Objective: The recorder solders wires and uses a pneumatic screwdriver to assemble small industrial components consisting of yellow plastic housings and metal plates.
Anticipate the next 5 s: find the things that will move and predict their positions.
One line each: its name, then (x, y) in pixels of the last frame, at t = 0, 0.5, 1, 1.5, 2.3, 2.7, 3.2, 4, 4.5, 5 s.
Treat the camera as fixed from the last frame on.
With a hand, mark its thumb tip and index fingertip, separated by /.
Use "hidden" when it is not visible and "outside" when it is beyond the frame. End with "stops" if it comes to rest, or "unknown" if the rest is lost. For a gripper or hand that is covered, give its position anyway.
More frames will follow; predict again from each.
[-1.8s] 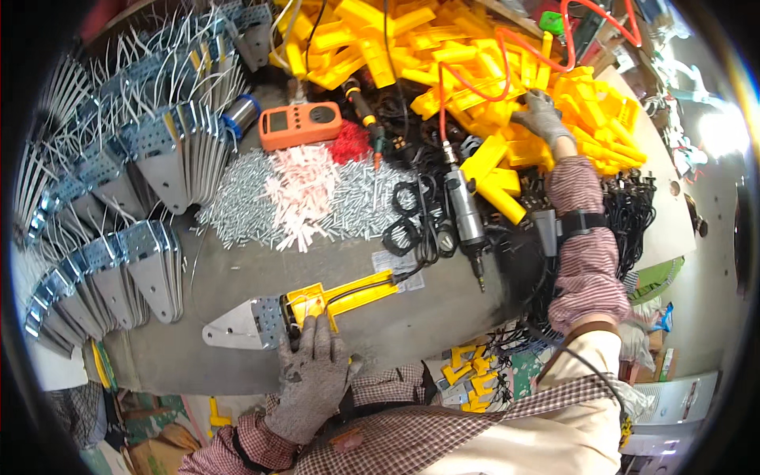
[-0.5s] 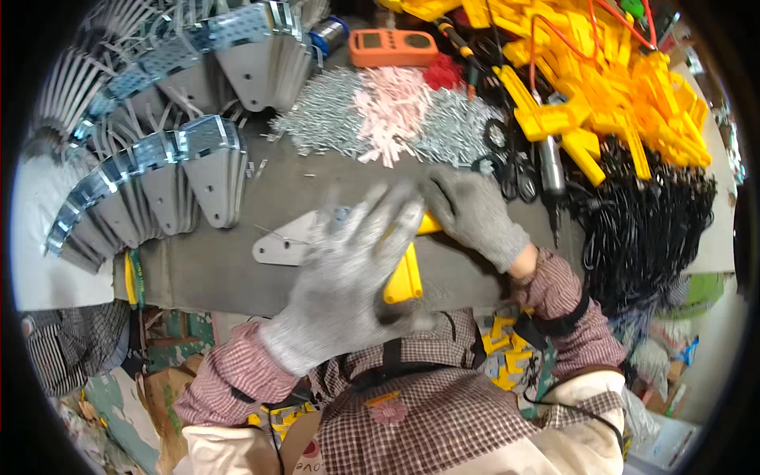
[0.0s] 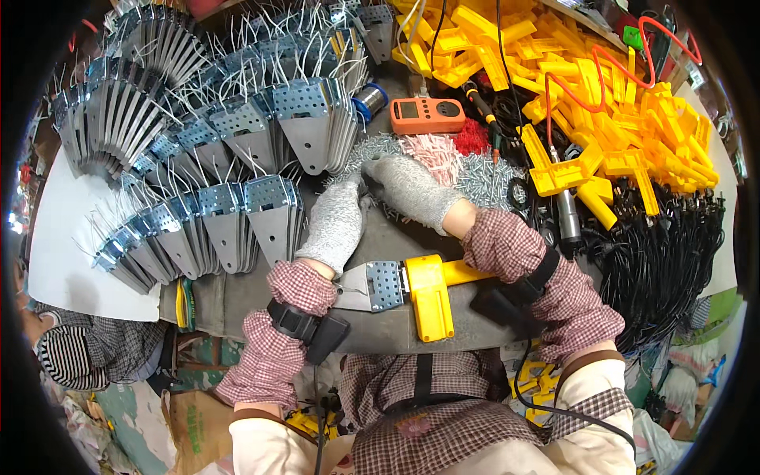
metal plate assembly with yellow housing base: (382, 285) (382, 285) (382, 285) (382, 285) (382, 285) (391, 281) (402, 277) (402, 268) (394, 270) (395, 260)
yellow plastic housing cover: (429, 287) (429, 287) (429, 287) (429, 287) (430, 312) (431, 290) (427, 288) (438, 304) (432, 313) (434, 316)
silver pneumatic screwdriver: (568, 216) (568, 216) (568, 216) (568, 216) (568, 216) (568, 216) (568, 216) (574, 195) (599, 231) (557, 242)
left hand: (365, 203)/(355, 183) (402, 301)/(410, 285) (401, 346)/(424, 329) (362, 192)/(355, 180) (479, 272)/(489, 257) (425, 235)/(421, 211) (413, 256)/(418, 252) (476, 290)/(484, 256) (486, 286)/(483, 253) (482, 287)/(486, 252)
right hand: (370, 187)/(370, 179) (429, 259)/(421, 248) (444, 341)/(443, 327) (375, 175)/(373, 167) (488, 287)/(489, 274) (489, 289)/(490, 274) (486, 285)/(485, 266) (565, 201)/(586, 187) (639, 229)/(628, 168) (582, 284)/(559, 217)

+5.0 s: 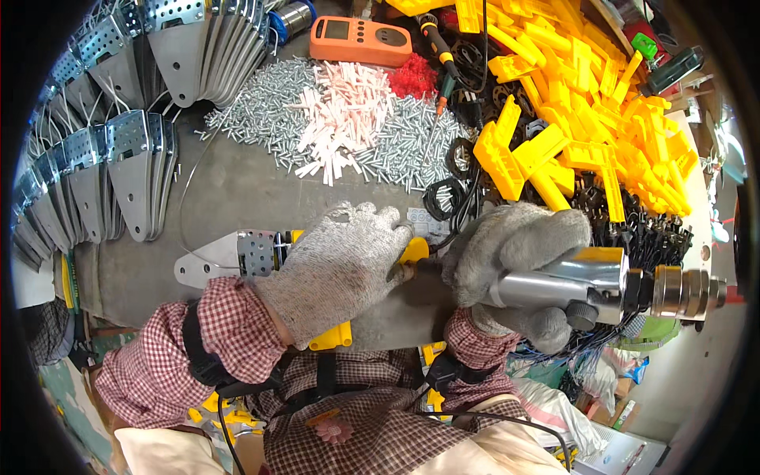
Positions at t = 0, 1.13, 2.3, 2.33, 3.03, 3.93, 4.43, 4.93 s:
metal plate assembly with yellow housing base: (258, 253) (260, 252) (269, 243) (270, 244) (231, 265) (238, 322) (329, 371) (376, 316)
yellow plastic housing cover: (332, 309) (338, 307) (337, 294) (339, 297) (321, 283) (339, 315) (327, 289) (287, 258)
silver pneumatic screwdriver: (558, 285) (552, 239) outside (454, 469) (412, 244) hidden hidden (536, 244)
black power cord: (468, 202) (468, 202) (468, 202) (468, 202) hidden (476, 207) (527, 73) (121, 289)
left hand: (400, 275)/(411, 229) (407, 275)/(409, 228) (409, 266)/(394, 240) (408, 268)/(391, 241) (323, 273)/(328, 225) (350, 316)/(357, 273) (351, 195)/(337, 199) (378, 299)/(389, 277)
right hand: (556, 329)/(548, 223) (602, 295)/(580, 168) outside outside (296, 312)/(282, 174) (515, 136)/(527, 120) (619, 92)/(589, 73) (437, 218)/(446, 197)

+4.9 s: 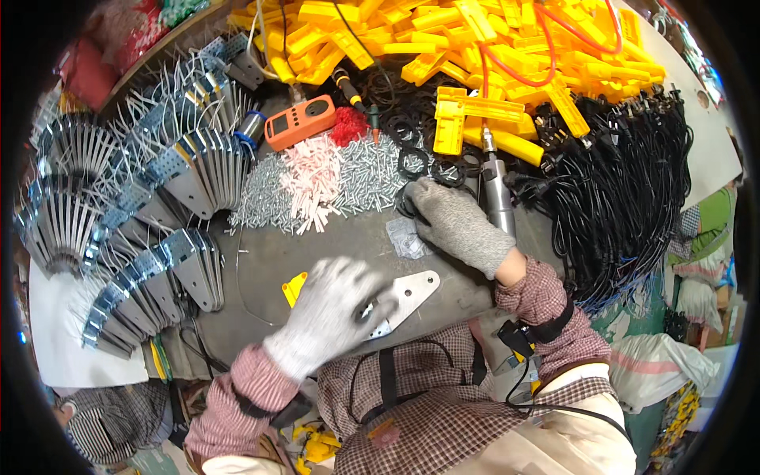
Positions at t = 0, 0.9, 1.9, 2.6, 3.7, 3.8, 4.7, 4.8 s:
metal plate assembly with yellow housing base: (382, 315) (359, 316) (363, 313) (360, 309) (363, 286) (362, 284) (355, 287) (356, 287)
yellow plastic housing cover: (306, 292) (315, 327) (326, 341) (329, 334) (339, 311) (338, 309) (339, 318) (341, 317)
silver pneumatic screwdriver: (496, 192) (496, 192) (496, 192) (496, 192) (502, 193) (502, 190) (423, 238) (421, 240)
left hand: (383, 302)/(384, 281) (314, 225)/(315, 209) (351, 308)/(355, 300) (350, 341)/(345, 306) (355, 314)/(334, 285) (357, 313)/(336, 284) (362, 317)/(338, 286) (366, 317)/(339, 287)
right hand: (417, 221)/(417, 202) (430, 228)/(429, 221) (384, 346)/(368, 329) (378, 337)/(372, 321) (487, 217)/(509, 176) (482, 214)/(496, 175) (451, 211)/(441, 200) (449, 214)/(443, 205)

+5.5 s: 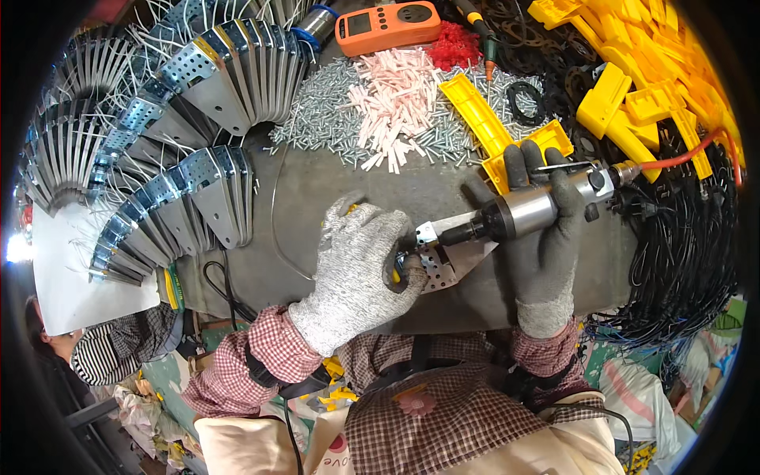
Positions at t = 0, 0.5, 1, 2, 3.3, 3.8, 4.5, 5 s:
metal plate assembly with yellow housing base: (435, 258) (434, 257) (420, 269) (426, 266) (430, 274) stops
yellow plastic housing cover: (392, 267) (390, 267) (381, 288) (370, 274) (387, 306) stops
silver pneumatic screwdriver: (534, 208) (523, 200) (517, 214) (515, 219) (532, 244) (522, 238) (545, 269) (533, 269)
left hand: (402, 261)/(404, 244) (417, 276)/(416, 226) (412, 301)/(406, 215) (351, 324)/(334, 283) (352, 335)/(323, 303) (347, 336)/(322, 303) (345, 330)/(322, 302) (352, 332)/(325, 301)
right hand: (564, 180)/(553, 152) (569, 181)/(546, 158) (548, 182)/(524, 141) (533, 195)/(510, 156) (563, 232)/(560, 182) (553, 224)/(547, 180) (573, 259)/(571, 201) (562, 256)/(553, 210)

